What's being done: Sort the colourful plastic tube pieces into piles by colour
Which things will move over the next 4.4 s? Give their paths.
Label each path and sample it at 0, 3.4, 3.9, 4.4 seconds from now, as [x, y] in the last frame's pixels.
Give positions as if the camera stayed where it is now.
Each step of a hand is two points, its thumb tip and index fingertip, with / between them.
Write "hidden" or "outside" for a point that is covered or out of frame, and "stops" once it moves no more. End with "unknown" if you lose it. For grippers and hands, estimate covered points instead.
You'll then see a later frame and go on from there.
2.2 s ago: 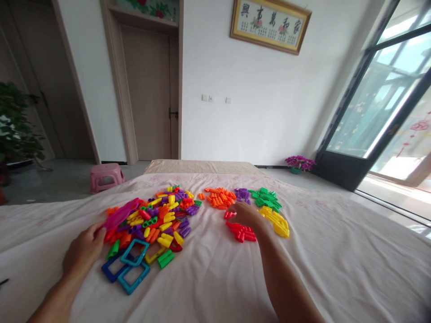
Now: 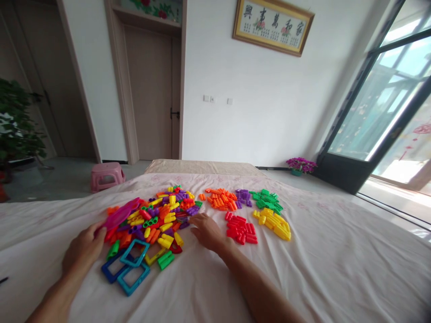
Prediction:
purple tube piece: [185, 224] [219, 200] [249, 202] [251, 205]
right hand: [192, 230]/[186, 222] [215, 205]/[217, 196] [250, 204]/[250, 197] [201, 219]/[196, 207]

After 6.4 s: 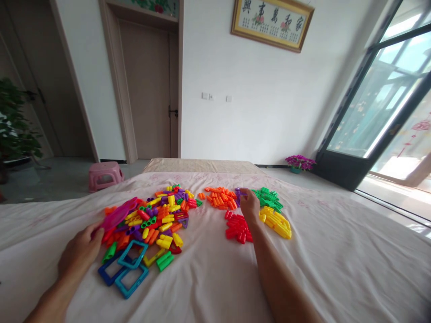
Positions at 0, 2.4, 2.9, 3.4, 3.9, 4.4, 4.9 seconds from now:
yellow tube piece: [177, 240] [177, 240] [177, 240] [164, 242] [207, 222] [276, 217] hidden
left hand: [101, 227]/[101, 224] [100, 238]/[101, 228] [99, 237]/[102, 228] [96, 240]/[100, 231] stops
right hand: [243, 197]/[239, 190] [266, 234]/[258, 227] [259, 234]/[250, 229] [167, 252]/[170, 240] [210, 227]/[210, 224] [275, 215]/[272, 211] [204, 213]/[200, 209]

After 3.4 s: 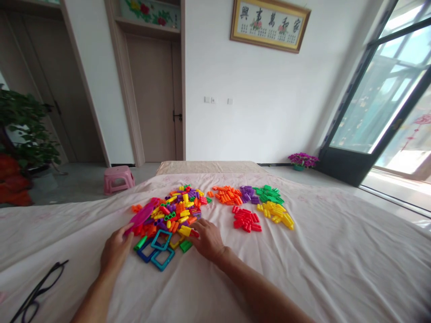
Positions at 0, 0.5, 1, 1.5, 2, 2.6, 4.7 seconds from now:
yellow tube piece: [185, 231] [218, 214] [277, 210] hidden hidden hidden hidden
red tube piece: [203, 201] [203, 201] [203, 201] [203, 201] [199, 204] [240, 210] [238, 210]
orange tube piece: hidden hidden hidden hidden hidden [200, 205] [237, 193]
right hand: [189, 237]/[190, 229] [221, 218]/[221, 216] [276, 208]/[273, 205] [215, 208]/[211, 204] [205, 203]/[203, 203] [248, 214]/[238, 207] [241, 195]/[237, 193]

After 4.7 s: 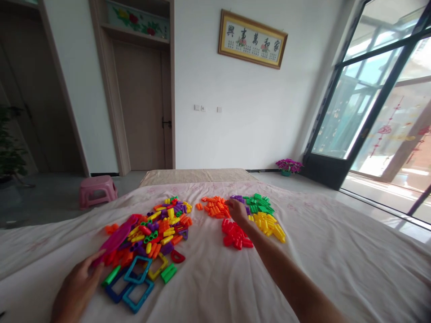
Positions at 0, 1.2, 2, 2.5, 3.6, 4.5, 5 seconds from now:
orange tube piece: [187, 222] [208, 218] hidden hidden hidden hidden hidden
purple and red magnetic tiles: hidden hidden [177, 239] [177, 239] [186, 233] [186, 235] [153, 265]
right hand: [230, 206]/[226, 205] [208, 220]/[207, 214] [186, 243]/[184, 234] [188, 240]/[186, 236] [192, 231]/[189, 229] [186, 241]/[188, 236] [152, 271]/[152, 255]

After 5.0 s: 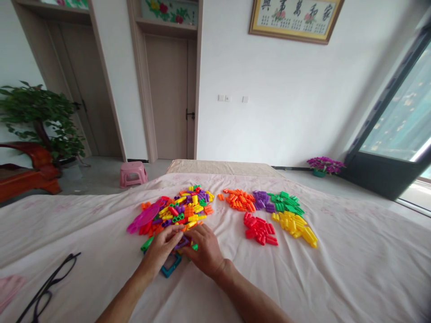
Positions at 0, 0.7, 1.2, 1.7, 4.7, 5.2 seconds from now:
purple and red magnetic tiles: [182, 242] [139, 255] stops
orange tube piece: [208, 210] [208, 210] [218, 211] [239, 204] hidden hidden
left hand: [181, 230]/[183, 225] [136, 226]/[137, 224] [132, 230]/[132, 226] stops
right hand: [182, 247]/[182, 233] [204, 230]/[200, 226] [220, 215]/[221, 215] [238, 205]/[238, 197] [261, 204]/[264, 197] [248, 198]/[245, 192]

